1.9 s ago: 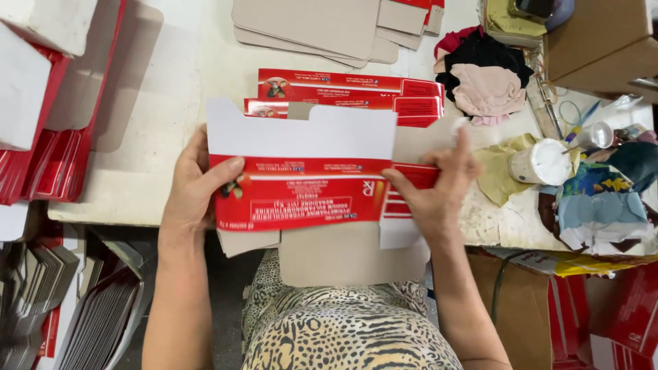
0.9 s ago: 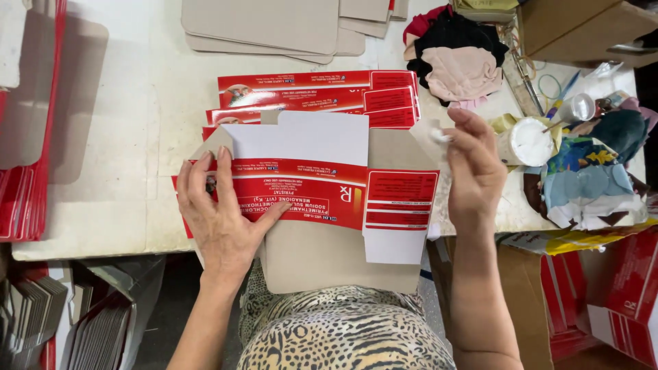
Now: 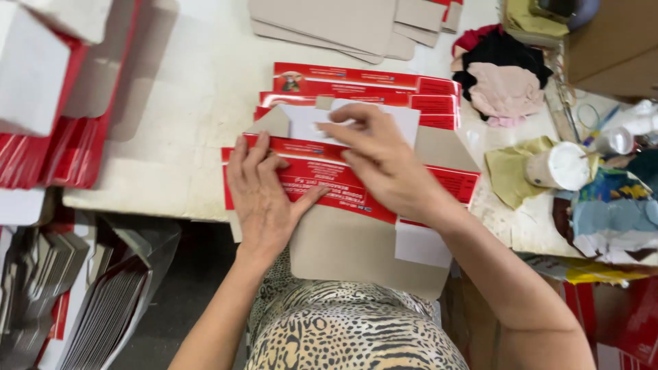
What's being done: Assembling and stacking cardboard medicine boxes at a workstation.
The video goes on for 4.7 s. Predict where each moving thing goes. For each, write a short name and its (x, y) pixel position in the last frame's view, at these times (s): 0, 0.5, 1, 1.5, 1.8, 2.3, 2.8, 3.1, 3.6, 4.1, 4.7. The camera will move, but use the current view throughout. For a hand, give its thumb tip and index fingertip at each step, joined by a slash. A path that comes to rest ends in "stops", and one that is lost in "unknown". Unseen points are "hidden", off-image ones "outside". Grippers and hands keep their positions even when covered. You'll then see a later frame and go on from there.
red and white medicine carton: (355, 190) (350, 193) (376, 204) (383, 207) (389, 206) (367, 219) (341, 203) stops
red and white medicine carton: (329, 18) (329, 18) (329, 18) (329, 18) (329, 18) (329, 18) (329, 18) (329, 18) (342, 5) (335, 0) (373, 164)
left hand: (324, 188)/(279, 160) (320, 192)/(274, 164) (377, 148)/(410, 97) (397, 231)/(377, 220) (415, 224)/(390, 222) (369, 197)/(352, 195) (361, 188)/(356, 129) (362, 186)/(353, 124) (360, 185)/(352, 125) (357, 184)/(346, 128) (307, 179)/(291, 137)
right hand: (353, 153)/(327, 127) (372, 163)/(340, 148) (502, 192)/(600, 169) (427, 216)/(439, 128) (397, 166)/(378, 82) (467, 183)/(480, 107) (401, 115)/(421, 54) (352, 56)/outside (354, 56)/outside (390, 61)/(351, 18) (487, 144)/(552, 85)

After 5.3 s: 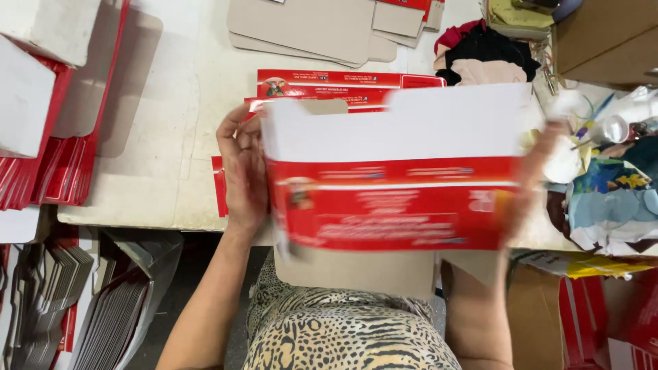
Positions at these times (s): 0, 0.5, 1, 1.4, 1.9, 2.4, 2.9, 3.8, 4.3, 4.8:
red and white medicine carton: (391, 190) (336, 198) (355, 188) (348, 197) (348, 199) (347, 194) (341, 198) (353, 208) (364, 216) (367, 232)
left hand: (268, 161)/(257, 107) (223, 162)/(235, 138) (316, 201)/(254, 142) (310, 202)/(258, 147) (309, 201)/(259, 146) (314, 199)/(260, 147) (309, 193)/(264, 172) (366, 150)/(381, 104) (390, 244)/(368, 239) (393, 229)/(372, 220)
right hand: (507, 200)/(538, 117) (393, 177)/(470, 137) (412, 169)/(481, 123) (527, 163)/(525, 140) (559, 163)/(552, 149) (493, 150)/(468, 142) (344, 162)/(308, 140) (444, 189)/(536, 134) (382, 183)/(375, 77) (402, 197)/(375, 109)

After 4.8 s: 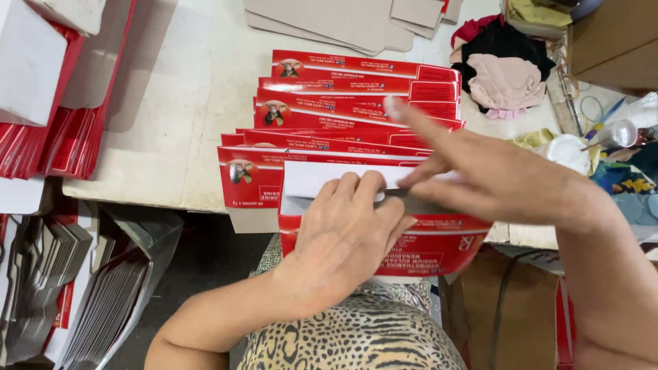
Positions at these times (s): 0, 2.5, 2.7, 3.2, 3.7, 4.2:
red and white medicine carton: (382, 226) (243, 164) stops
red and white medicine carton: (324, 18) hidden (461, 179) (346, 185) (343, 180) (357, 183)
left hand: (407, 225)/(386, 215) (283, 106)/(254, 57) (328, 124)/(312, 69) (230, 120)/(259, 98) (274, 132)/(242, 79) (336, 193)/(278, 130)

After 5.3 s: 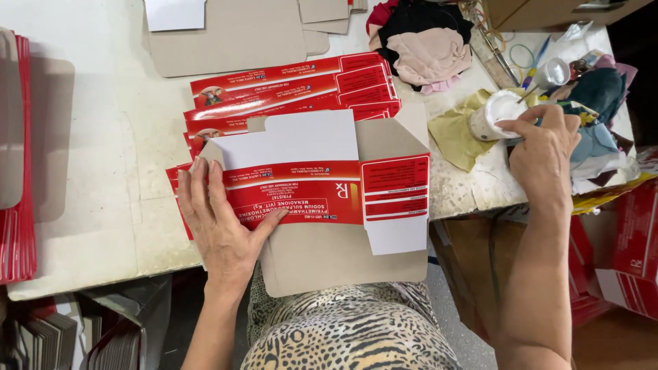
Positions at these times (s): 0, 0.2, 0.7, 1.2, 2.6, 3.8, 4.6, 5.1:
red and white medicine carton: (314, 197) (311, 196) (312, 198) (310, 196) (310, 218) (294, 237) (298, 217) (298, 244)
stack of folded red cartons: (290, 90) (290, 90) (290, 90) (290, 90) (290, 90) (290, 90) (294, 178) (311, 221)
left hand: (286, 214)/(213, 168) (287, 214)/(213, 169) (287, 213)/(214, 169) (286, 211)/(215, 167) (291, 156)/(294, 106) (292, 224)/(283, 222) (286, 223)/(243, 109) (262, 264)/(256, 193)
right hand: (532, 143)/(503, 127) (534, 140)/(504, 124) (435, 122)/(421, 111) (430, 126)/(419, 116) (408, 160)/(507, 100) (393, 148)/(389, 63) (285, 152)/(277, 65) (330, 240)/(288, 138)

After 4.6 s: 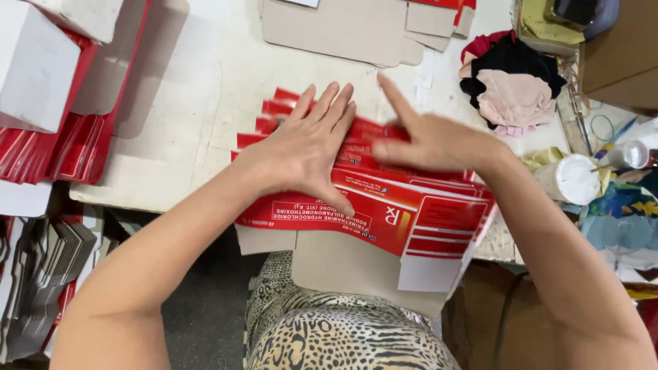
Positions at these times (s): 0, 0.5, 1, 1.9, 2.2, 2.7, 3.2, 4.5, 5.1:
red and white medicine carton: (360, 218) (357, 243) hidden hidden hidden hidden hidden hidden hidden
stack of folded red cartons: (360, 180) (368, 226) (376, 161) (433, 161) (393, 130) (365, 109) (384, 127) (423, 135) (372, 99)
left hand: (346, 219)/(346, 102) (326, 250)/(325, 182) (360, 210)/(343, 142) (404, 186)/(381, 160) (347, 174)/(354, 68) (275, 178)/(172, 16) (273, 176)/(214, 31) (341, 211)/(290, 174) (267, 178)/(182, 12)
right hand: (375, 154)/(389, 74) (397, 250)/(378, 142) (463, 209)/(477, 52) (511, 101)/(493, 55) (441, 185)/(503, 10) (468, 185)/(532, 17) (510, 219)/(594, 49) (376, 208)/(367, 91) (469, 194)/(558, 22)

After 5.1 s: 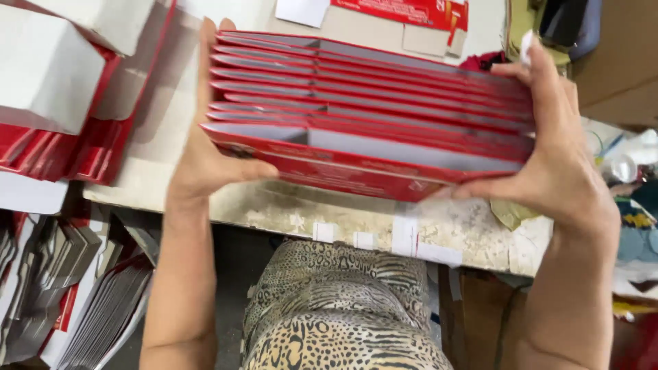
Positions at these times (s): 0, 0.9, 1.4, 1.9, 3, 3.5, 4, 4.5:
stack of folded red cartons: (370, 113) (387, 117) (346, 119) (351, 120) (363, 157) (373, 149) (370, 189) (370, 152)
bundle of pink, black and red cloths: (483, 62) (483, 62) (483, 62) (499, 101) (383, 47) (305, 84) (327, 92) (204, 61)
left hand: (275, 180)/(209, 37) (308, 152)/(294, 97) (274, 149)/(251, 115) (275, 171)/(248, 125) (284, 192)/(251, 149) (301, 201)/(273, 127) (332, 92)/(335, 64) (181, 27)/(201, 20)
right hand: (459, 202)/(525, 51) (472, 163)/(558, 58) (623, 229)/outside (504, 117)/(534, 75) (409, 143)/(412, 30) (444, 182)/(468, 52) (451, 208)/(469, 95) (448, 192)/(473, 71)

